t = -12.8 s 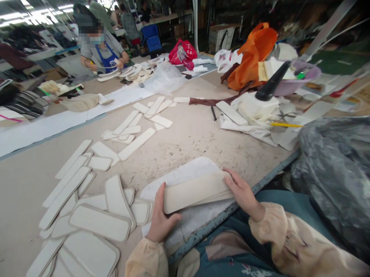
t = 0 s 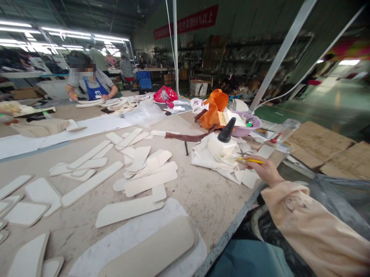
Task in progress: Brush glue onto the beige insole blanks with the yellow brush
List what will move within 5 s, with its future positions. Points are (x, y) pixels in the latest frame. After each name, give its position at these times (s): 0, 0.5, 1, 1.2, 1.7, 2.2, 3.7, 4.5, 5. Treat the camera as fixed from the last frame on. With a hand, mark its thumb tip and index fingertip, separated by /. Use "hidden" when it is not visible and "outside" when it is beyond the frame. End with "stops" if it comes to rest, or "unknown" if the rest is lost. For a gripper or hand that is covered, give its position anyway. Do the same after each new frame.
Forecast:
yellow glue brush: (251, 160) (227, 191) (162, 272) outside outside outside outside (221, 253) (223, 197)

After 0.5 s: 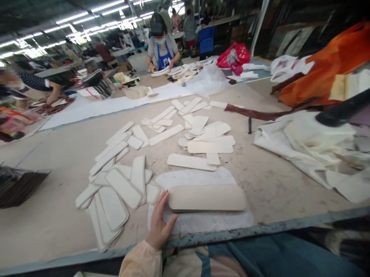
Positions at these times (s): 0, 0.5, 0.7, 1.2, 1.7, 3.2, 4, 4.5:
yellow glue brush: (322, 180) (249, 198) (220, 206) (195, 201) (244, 206) (255, 219) (311, 215) (306, 178)
left hand: (174, 213)/(168, 194) (178, 213)/(170, 187) (178, 211)/(171, 188) (179, 212)/(169, 187) (179, 211)/(170, 187) (179, 211)/(169, 187) (175, 212)/(169, 187) (190, 148)/(184, 151)

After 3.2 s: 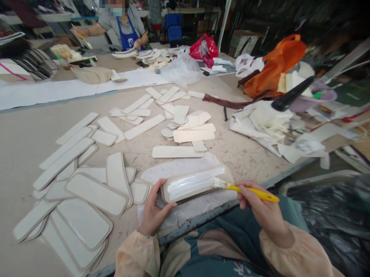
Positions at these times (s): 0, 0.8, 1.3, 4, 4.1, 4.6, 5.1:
yellow glue brush: (243, 189) (281, 175) (273, 149) hidden (251, 148) (251, 148) (264, 151)
bunch of white insole pieces: (192, 130) (192, 130) (192, 130) (191, 128) (189, 133) (159, 150) (164, 148)
left hand: (173, 203)/(160, 181) (170, 204)/(159, 181) (177, 138)/(169, 142) (198, 129)/(195, 115) (194, 132)/(192, 117) (163, 150)/(163, 134) (186, 173)/(176, 168)
right hand: (241, 187)/(237, 186) (284, 173)/(275, 170) (281, 147)/(275, 145) unknown

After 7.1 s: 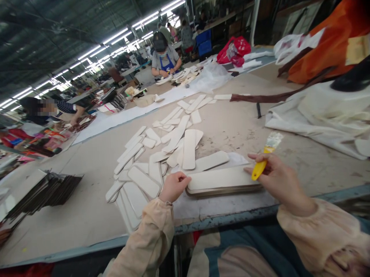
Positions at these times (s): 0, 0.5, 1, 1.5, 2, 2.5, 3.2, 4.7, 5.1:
yellow glue brush: (264, 159) (262, 161) (261, 162) (262, 161) (229, 180) (266, 169) (283, 158) (334, 155) (337, 154)
white insole piece: (221, 178) (220, 179) (219, 179) (219, 178) (218, 180) (221, 178) (225, 175) (294, 210) (295, 205)
beige insole blank: (223, 182) (223, 182) (223, 182) (223, 182) (223, 182) (223, 182) (224, 177) (282, 209) (285, 205)
left hand: (190, 178)/(187, 184) (191, 179)/(188, 185) (191, 179)/(188, 185) (193, 180)/(188, 186) (193, 180)/(186, 187) (192, 179)/(188, 175) (199, 180)/(195, 166) (293, 235)/(283, 227) (288, 234)/(291, 239)
right hand: (246, 169)/(256, 163) (247, 170)/(253, 164) (246, 170)/(252, 163) (250, 168)/(251, 162) (224, 198)/(226, 190) (254, 174)/(257, 170) (264, 167)/(275, 164) (304, 162)/(320, 157) (308, 161)/(324, 155)

